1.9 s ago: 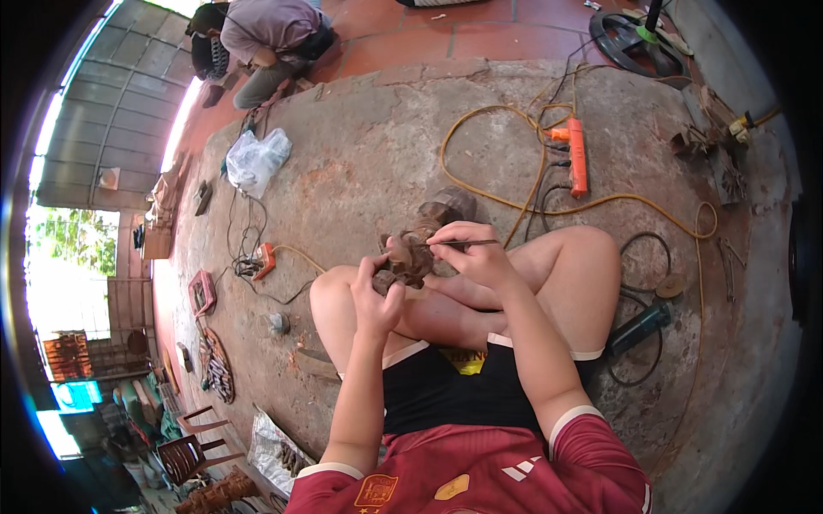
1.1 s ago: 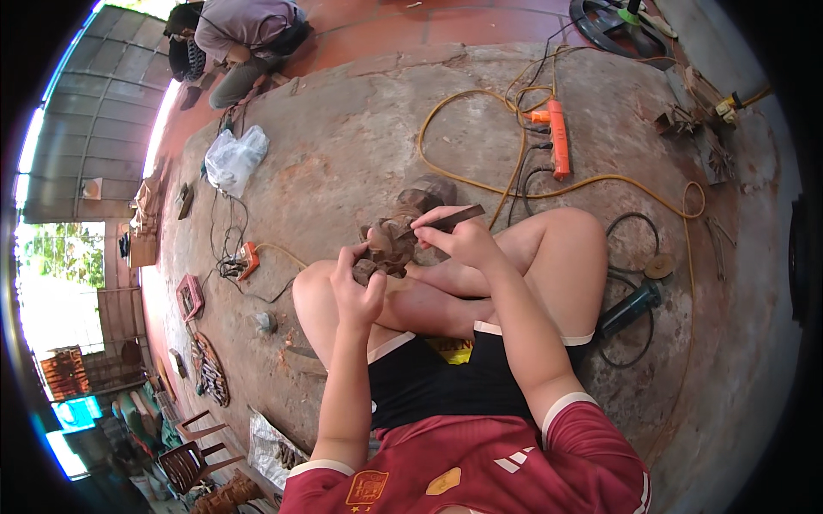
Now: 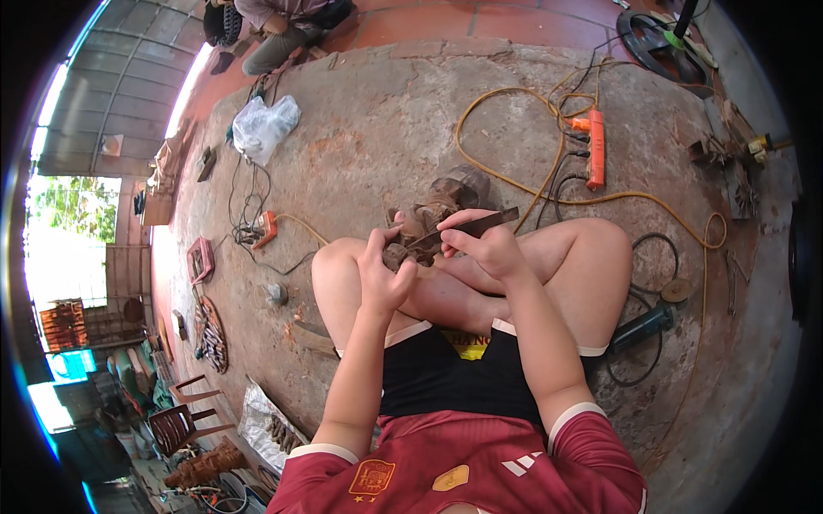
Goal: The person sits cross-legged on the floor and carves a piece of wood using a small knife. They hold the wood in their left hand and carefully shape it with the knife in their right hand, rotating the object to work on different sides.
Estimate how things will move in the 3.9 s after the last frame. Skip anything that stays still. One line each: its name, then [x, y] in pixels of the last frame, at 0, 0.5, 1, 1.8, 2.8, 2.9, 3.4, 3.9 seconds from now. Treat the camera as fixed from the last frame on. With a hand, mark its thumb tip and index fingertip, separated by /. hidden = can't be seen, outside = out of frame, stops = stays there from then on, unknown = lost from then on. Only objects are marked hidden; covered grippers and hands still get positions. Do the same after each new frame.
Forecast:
brown wooden carving: [431, 222] [445, 220] [446, 207] [447, 222] stops
flat metal carving knife: [471, 225] [482, 226] [501, 212] [497, 213] [496, 213] [497, 212] [501, 207] [504, 204]
left hand: [406, 257]/[398, 232] [454, 254]/[435, 216] [434, 237]/[420, 206] [429, 261]/[418, 226] [435, 263]/[423, 226] stops
right hand: [447, 236]/[440, 228] [461, 232]/[456, 223] [479, 214]/[476, 205] [469, 219]/[466, 211] [470, 210]/[469, 203] [472, 215]/[469, 211] [474, 211]/[472, 207] [480, 206]/[479, 202]

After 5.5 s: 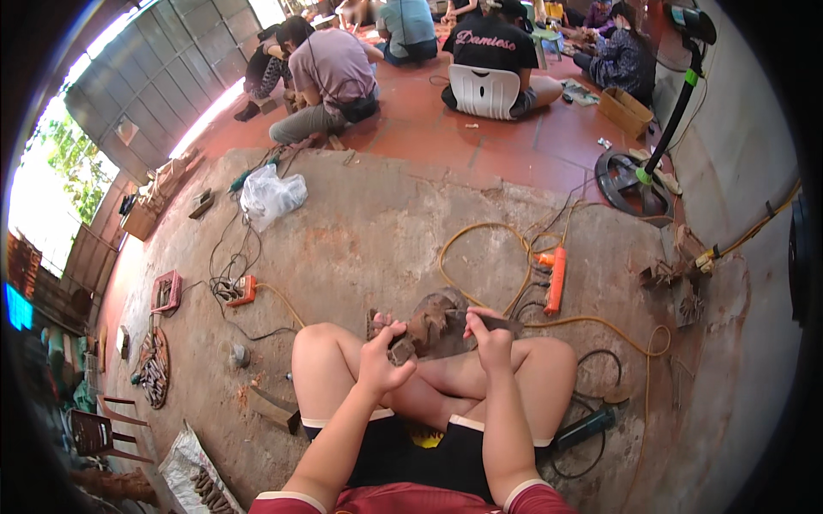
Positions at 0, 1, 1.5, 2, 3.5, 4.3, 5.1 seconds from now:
brown wooden carving: [428, 328] [415, 321] stops
flat metal carving knife: [486, 320] [465, 325] [464, 326] [474, 323] [457, 331] [456, 329] [461, 324]
left hand: [411, 356]/[402, 328] [391, 347]/[385, 325] [393, 346]/[385, 325] [398, 337]/[390, 316] [396, 337]/[391, 316] [399, 332]/[393, 314] [401, 339]/[394, 317]
right hand: [467, 317]/[466, 311] [448, 324]/[445, 321] [447, 327]/[445, 324] [453, 323]/[452, 318] [440, 331]/[437, 325] [444, 329]/[441, 323] [446, 322]/[445, 315]

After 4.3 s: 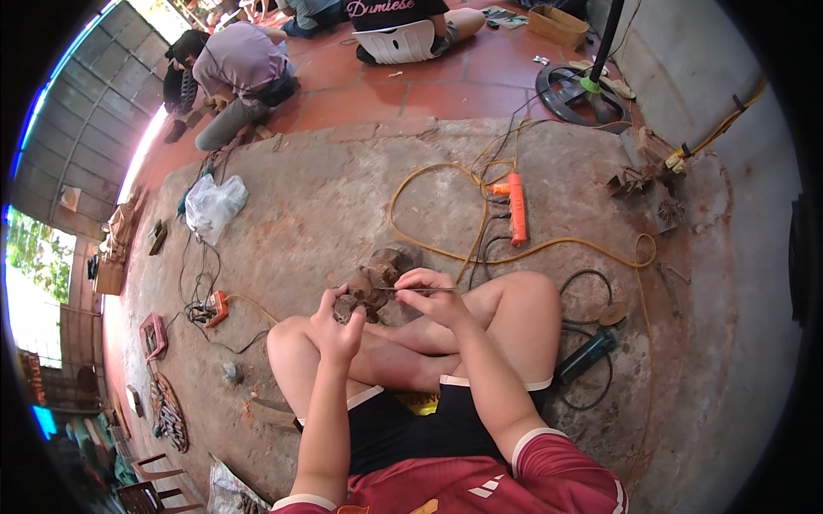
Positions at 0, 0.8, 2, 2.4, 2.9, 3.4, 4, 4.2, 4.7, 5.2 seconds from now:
flat metal carving knife: [417, 289] [420, 284] [429, 275] [422, 287] [418, 284] [417, 281] [418, 279] [417, 277] [413, 285] [413, 288]
left hand: [358, 309]/[347, 291] [362, 315]/[349, 294] [354, 332]/[342, 310] stops
right hand: [403, 292]/[399, 287] [403, 285]/[401, 278] [402, 278]/[401, 271] [396, 288]/[395, 279] [395, 284]/[394, 276] [396, 281]/[394, 275] [395, 280]/[392, 276] [393, 280]/[390, 275] [389, 289]/[386, 282] [386, 296]/[385, 289]

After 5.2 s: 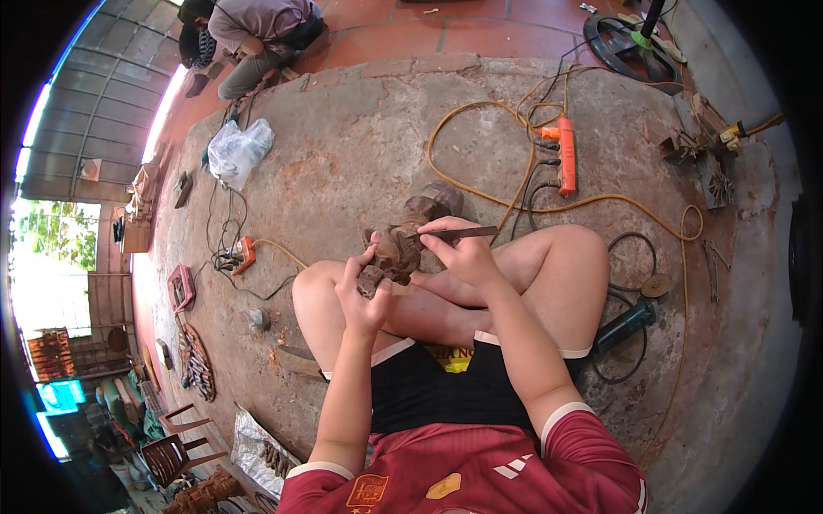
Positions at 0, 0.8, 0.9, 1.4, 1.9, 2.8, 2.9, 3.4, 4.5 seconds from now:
brown wooden carving: [404, 243] [404, 244] [403, 244] [404, 244] [396, 228] [390, 230] [391, 231] [393, 230] [405, 239]
left hand: [383, 280]/[373, 252] [382, 284]/[371, 255] [381, 284]/[371, 256] [384, 282]/[373, 256] [374, 252]/[363, 236] [364, 255]/[356, 239] [369, 256]/[360, 239] [371, 257]/[361, 239] [383, 279]/[373, 250]
right hand: [424, 242]/[422, 233] [428, 256]/[424, 249] [430, 258]/[426, 252] [432, 251]/[428, 244] [431, 235]/[430, 229] [412, 244]/[410, 238] [416, 241]/[415, 233] [419, 243]/[418, 237] [432, 247]/[428, 240]

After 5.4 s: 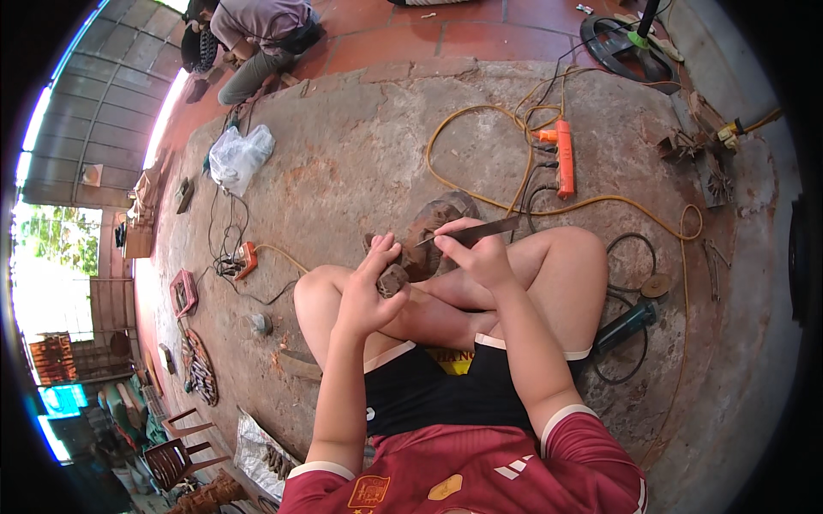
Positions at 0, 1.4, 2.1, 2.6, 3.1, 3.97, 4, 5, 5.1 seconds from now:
brown wooden carving: [423, 248] [428, 255] [432, 266] [440, 269] stops
flat metal carving knife: [472, 233] [473, 254] [485, 227] [483, 222] [479, 218] [484, 211] [484, 210] [507, 204] [509, 204]
left hand: [403, 287]/[397, 249] [421, 305]/[402, 267] [424, 331]/[416, 287] [426, 331]/[431, 289] [425, 331]/[429, 292] stops
right hand: [439, 242]/[438, 235] [442, 257]/[443, 252] [457, 231]/[459, 227] [459, 232]/[461, 230] [460, 228]/[464, 228] [465, 215]/[468, 212] [465, 216]/[467, 213] [482, 205]/[486, 202] [481, 206]/[486, 204]

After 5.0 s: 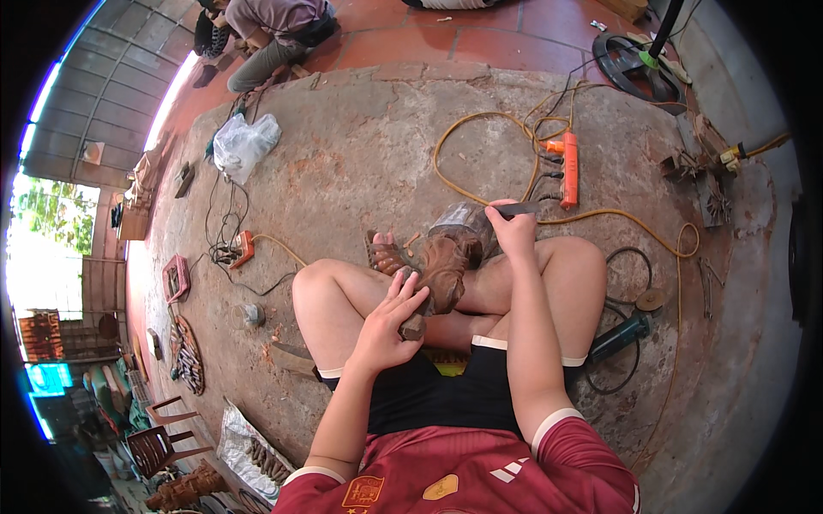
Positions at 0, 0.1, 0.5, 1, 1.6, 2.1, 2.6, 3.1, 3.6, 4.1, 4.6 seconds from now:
brown wooden carving: [445, 270] [446, 269] [439, 264] [419, 229] [422, 213] [408, 214] [416, 205] [417, 205] [411, 199] stops
flat metal carving knife: [512, 209] [513, 210] [513, 210] [514, 209] [506, 209] [489, 215] [484, 221] [479, 222] [453, 225] [444, 231] [439, 231]
left hand: [419, 329]/[428, 290] [419, 331]/[427, 291] [412, 324]/[419, 286] [398, 265]/[387, 237] [393, 229]/[381, 221] [381, 194]/[374, 188] [402, 164]/[395, 154] [401, 178]/[396, 173] [397, 169]/[396, 156] stops
right hand: [487, 209]/[491, 207] [486, 210]/[490, 209] [486, 208]/[488, 204] [489, 206]/[492, 199] [486, 203]/[485, 198] [467, 212]/[466, 206] [462, 213]/[461, 208] [458, 217]/[456, 212] [431, 226]/[428, 217] [423, 233]/[421, 225] [418, 232]/[416, 223]

